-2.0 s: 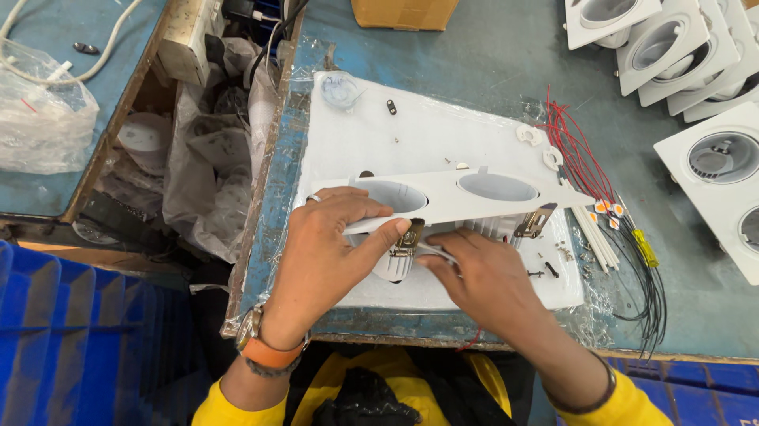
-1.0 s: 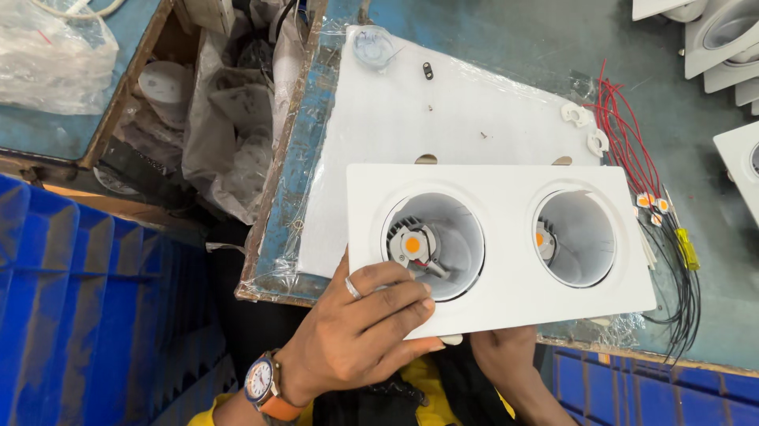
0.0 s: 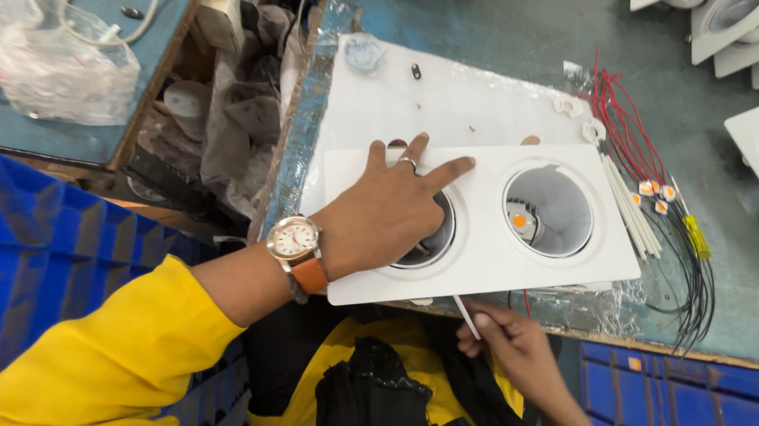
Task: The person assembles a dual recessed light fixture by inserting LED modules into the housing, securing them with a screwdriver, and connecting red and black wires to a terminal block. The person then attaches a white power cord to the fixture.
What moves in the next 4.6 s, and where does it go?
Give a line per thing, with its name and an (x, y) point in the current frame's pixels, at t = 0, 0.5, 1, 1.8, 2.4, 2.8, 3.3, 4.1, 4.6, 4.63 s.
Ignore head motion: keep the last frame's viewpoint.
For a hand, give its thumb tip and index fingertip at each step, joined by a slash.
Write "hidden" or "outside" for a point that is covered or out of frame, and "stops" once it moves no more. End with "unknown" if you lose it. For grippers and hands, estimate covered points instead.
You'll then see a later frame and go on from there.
white dual recessed light fixture: (480, 221) (484, 231) (494, 240) (483, 239) (484, 240) (488, 239) (465, 225) (467, 222) (485, 231) (485, 229)
white-sleeved lead wire: (467, 317) (482, 333) (478, 344) (461, 350) (472, 347) (477, 343) (422, 229) stops
red and black wire pair: (525, 303) (525, 303) (525, 303) (525, 303) (525, 303) (525, 303) (525, 303) (594, 314) hidden hidden
left hand: (416, 224)/(399, 228) (413, 228)/(400, 234) (413, 239)/(398, 243) (415, 247)/(402, 248) (415, 243)/(400, 246) (415, 244)/(399, 248) (564, 183)/(544, 133) (519, 151)/(532, 145) (549, 194)/(556, 170) (551, 195)/(556, 171)
right hand: (478, 318)/(464, 307) (502, 356)/(500, 371) (507, 385)/(513, 398) (479, 402)/(473, 392) (488, 398)/(470, 369) (484, 374)/(473, 366) (532, 290)/(523, 274) (552, 280)/(560, 253) (554, 310)/(568, 280) (553, 311)/(568, 282)

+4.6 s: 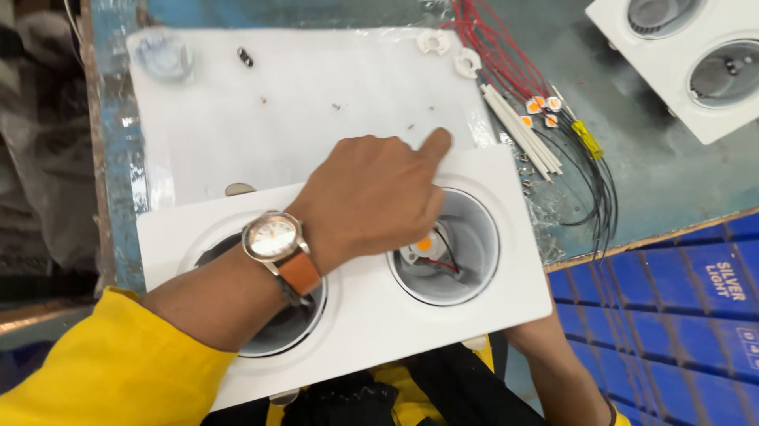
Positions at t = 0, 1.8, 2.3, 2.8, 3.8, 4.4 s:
white dual recessed light fixture: (353, 275) hidden (293, 179) stops
red and black wire pair: hidden (454, 259) (446, 253) (454, 248) (481, 250) (467, 251)
white insulating sleeve: hidden hidden hidden hidden (543, 305) (526, 292)
right hand: (479, 287)/(486, 248) (474, 266)/(466, 283) (477, 283)/(466, 295) (557, 110)/(555, 117) (541, 299)/(540, 286) (528, 300)/(527, 286)

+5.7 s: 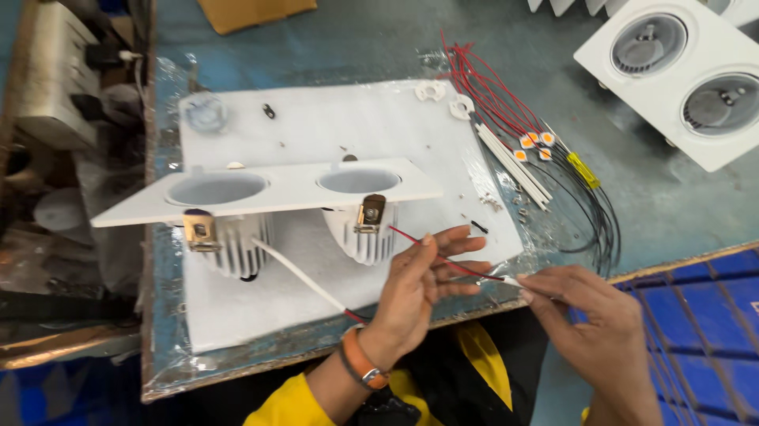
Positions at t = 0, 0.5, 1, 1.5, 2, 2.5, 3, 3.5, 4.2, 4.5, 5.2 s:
white dual recessed light fixture: (291, 201) (291, 201) (289, 197) (295, 198) (300, 198) (298, 197) (306, 194) (295, 217) (293, 204) (294, 252) (282, 253)
red and black wire pair: (441, 258) (537, 260) (549, 259) (549, 255) (527, 253) hidden hidden hidden hidden hidden hidden
white insulating sleeve: (522, 284) (453, 239) (460, 237) (462, 237) (451, 238) (404, 230) (411, 228) hidden hidden hidden hidden
left hand: (426, 236)/(466, 232) (427, 372)/(451, 360) (283, 221)/(246, 181) (288, 230)/(245, 205) (296, 233)/(240, 212) (296, 229)/(243, 205) (309, 219)/(252, 195) (297, 179)/(243, 171) (357, 186)/(316, 155) (349, 210)/(315, 188) (364, 258)/(361, 262)
right hand: (526, 292)/(523, 271) (405, 235)/(405, 227) (409, 234)/(407, 228) (413, 235)/(414, 229) (410, 237)/(409, 229) (413, 237)/(418, 233) (416, 231)/(423, 228) (420, 266)/(415, 269) (408, 266)/(405, 262) (420, 296)/(423, 288) (421, 292)/(422, 273)

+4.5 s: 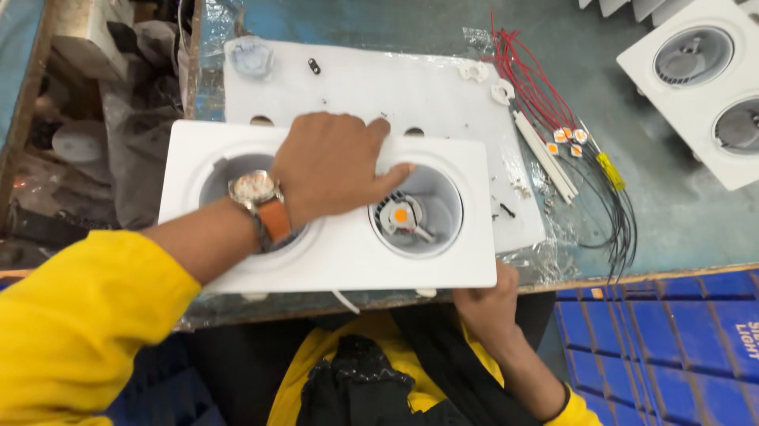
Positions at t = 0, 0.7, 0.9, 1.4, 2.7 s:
white dual recessed light fixture: (334, 211) (328, 207) (326, 203) (308, 200) (340, 216)
left hand: (404, 170)/(368, 146) (419, 214)/(415, 218) (424, 215)/(412, 218) (418, 205)/(406, 207) (346, 200)/(369, 181)
right hand: (452, 269)/(456, 261) (451, 267)/(453, 249) (452, 269)/(444, 273) (496, 298)/(484, 301) (463, 218)/(486, 140)

